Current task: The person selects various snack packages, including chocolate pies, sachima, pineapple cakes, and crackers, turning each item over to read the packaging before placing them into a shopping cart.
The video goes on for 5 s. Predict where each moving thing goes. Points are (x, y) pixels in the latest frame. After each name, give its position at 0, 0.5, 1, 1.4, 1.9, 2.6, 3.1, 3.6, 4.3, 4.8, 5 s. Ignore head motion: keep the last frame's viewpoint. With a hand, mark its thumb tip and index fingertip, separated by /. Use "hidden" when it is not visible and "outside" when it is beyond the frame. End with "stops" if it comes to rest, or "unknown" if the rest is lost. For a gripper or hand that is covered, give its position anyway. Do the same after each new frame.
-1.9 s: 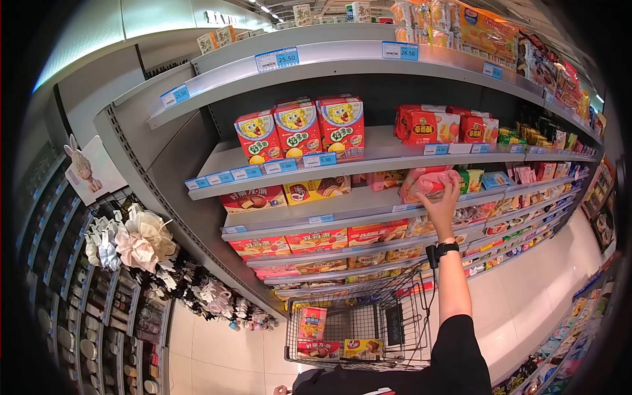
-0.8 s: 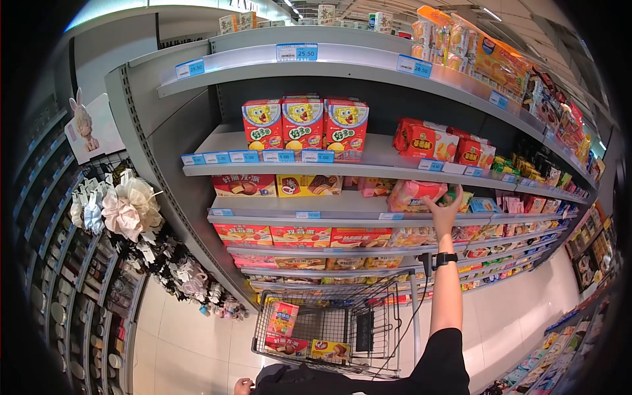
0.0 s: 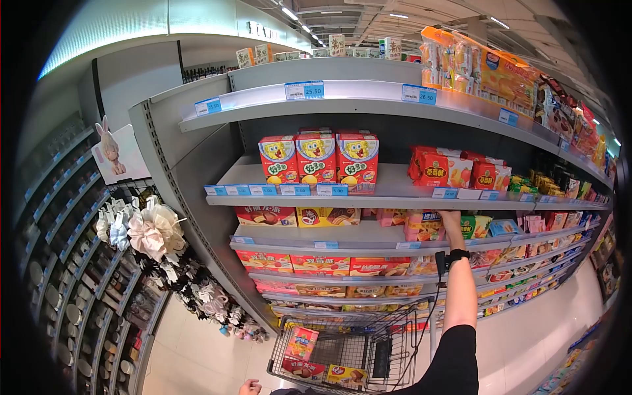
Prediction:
pink sachima twin pack with yellow tape: (426, 226) (431, 225) (429, 233) (355, 315) (281, 358) (235, 351) (227, 366) (193, 369) outside outside outside
left hand: (260, 384)/(258, 380) (310, 351)/(311, 343) (313, 362)/(314, 355) (304, 356)/(299, 340) (269, 361)/(268, 337) (212, 342)/(220, 325) (210, 374)/(217, 348) unknown
right hand: (435, 207)/(441, 198) (442, 221)/(447, 206) (433, 246)/(444, 222) (360, 322)/(381, 304) (291, 347)/(314, 325) (244, 362)/(258, 345) (229, 379)/(253, 365) outside/(204, 385) outside outside outside

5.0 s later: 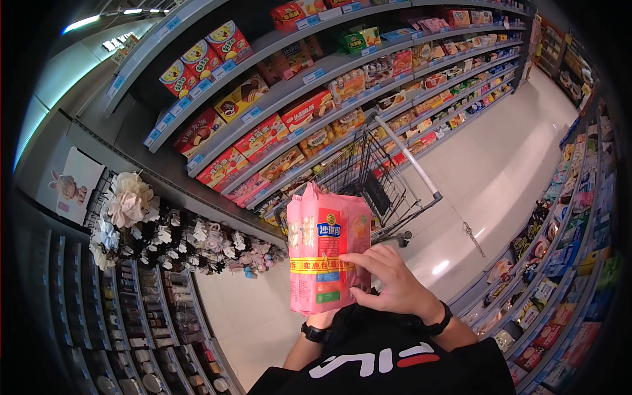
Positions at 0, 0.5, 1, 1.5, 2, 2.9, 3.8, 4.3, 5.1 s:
pink sachima twin pack with yellow tape: (328, 251) (336, 232) (356, 187) (368, 187) (373, 181) (356, 192) (332, 175) (312, 185) (346, 169)
right hand: (358, 289)/(345, 258) (369, 258)/(363, 225) (364, 187)/(359, 167) (367, 171)/(346, 174) (369, 167)/(368, 149) (358, 164)/(355, 145) (325, 188)/(321, 141) (318, 214)/(302, 183) (347, 142)/(330, 153)

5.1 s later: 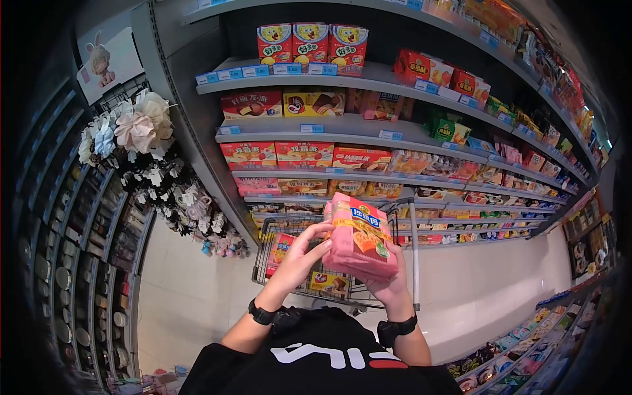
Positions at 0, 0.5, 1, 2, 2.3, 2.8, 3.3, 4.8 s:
pink sachima twin pack with yellow tape: (359, 238) (343, 241) (328, 285) (319, 256) (319, 256) (319, 256) (322, 251) (323, 249)
wire shopping cart: (336, 259) (336, 259) (336, 259) (336, 259) (334, 242) (342, 239) (349, 229) (350, 231)
left hand: (330, 241)/(334, 226) (328, 243)/(317, 224) (301, 282)/(299, 279) (269, 308)/(268, 307) (283, 291)/(283, 290) (320, 258)/(311, 261) (329, 258)/(318, 260) (322, 255)/(312, 245)
right hand: (391, 243)/(368, 237) (356, 254)/(361, 234) (330, 269)/(329, 269) (354, 279)/(356, 276) (403, 247)/(411, 234) (410, 247)/(417, 232) (413, 246)/(420, 235) (414, 247)/(420, 236)

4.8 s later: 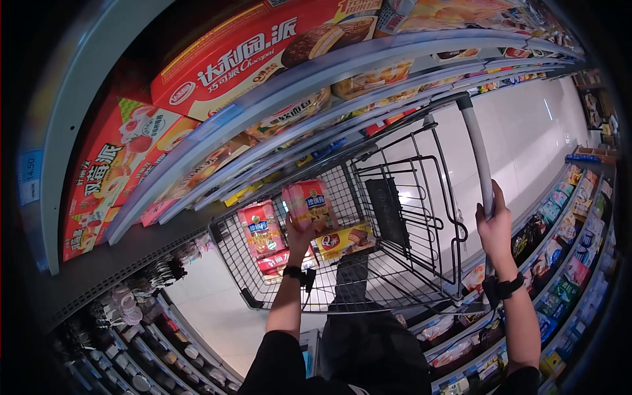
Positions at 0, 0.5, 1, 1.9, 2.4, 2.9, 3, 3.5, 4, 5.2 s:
pink sachima twin pack with yellow tape: (309, 205) (299, 214) (474, 189) stops
wire shopping cart: (344, 222) (345, 221) (346, 221) (339, 214) (349, 215) (378, 202) (386, 200) (426, 193) (456, 172) (483, 142)
left hand: (313, 224)/(289, 212) (314, 231)/(309, 215) (330, 238)/(325, 227) (269, 338)/(267, 328) (309, 327)/(304, 320) (322, 335)/(317, 328) (337, 336)/(332, 330) (420, 329)/(410, 321) (535, 277)/(530, 259) unknown
right hand: (482, 207)/(492, 180) (483, 209)/(492, 182) (485, 211)/(492, 183) (490, 225)/(502, 199) (498, 220)/(509, 198) (526, 208)/(534, 186) (532, 203)/(538, 182) (567, 188)/(567, 180) (567, 226)/(579, 213) (583, 224)/(585, 214)

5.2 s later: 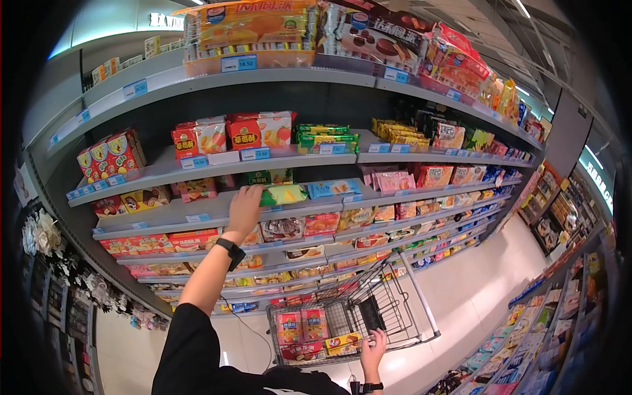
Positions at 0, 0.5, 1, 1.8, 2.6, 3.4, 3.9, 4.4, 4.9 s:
green pineapple cake package: (278, 196) (315, 334) (319, 349) (320, 377) outside outside outside outside outside
left hand: (263, 207)/(263, 191) (296, 338)/(292, 322) (298, 362)/(295, 347) outside/(308, 382) outside outside outside outside outside
right hand: (366, 339)/(370, 332) (333, 356)/(334, 331) (342, 364)/(339, 346) outside/(322, 378) outside outside outside outside outside

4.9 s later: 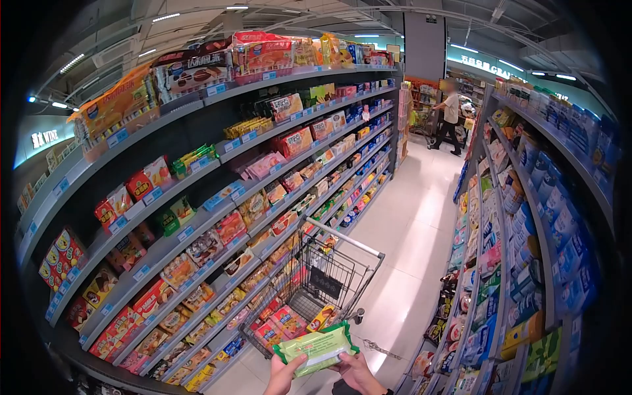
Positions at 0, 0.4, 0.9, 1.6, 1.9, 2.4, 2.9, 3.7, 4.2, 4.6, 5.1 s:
green pineapple cake package: (316, 350) (353, 294) (339, 285) (288, 280) (285, 288) (285, 284) (291, 284) (291, 276) stops
wire shopping cart: (312, 291) (312, 291) (312, 291) (312, 291) (312, 291) (305, 297) (306, 295) (306, 295) (305, 298) (308, 294) (323, 280)
left hand: (303, 358)/(296, 345) (336, 319)/(326, 309) (326, 311)/(312, 306) (303, 304)/(293, 300) (296, 311)/(287, 309) (291, 303)/(290, 308) (296, 303)/(295, 307) (313, 310)/(312, 311) (304, 312)/(302, 316) (293, 310)/(291, 314) (319, 296)/(314, 295)
right hand: (342, 354)/(337, 344) (368, 312)/(362, 309) (350, 308)/(351, 299) (326, 294)/(320, 274) (345, 239)/(348, 225) (344, 246)/(348, 248) (348, 249)/(351, 251) (350, 250)/(351, 252) (353, 250)/(354, 252) (359, 243)/(360, 246) (373, 229)/(376, 231)

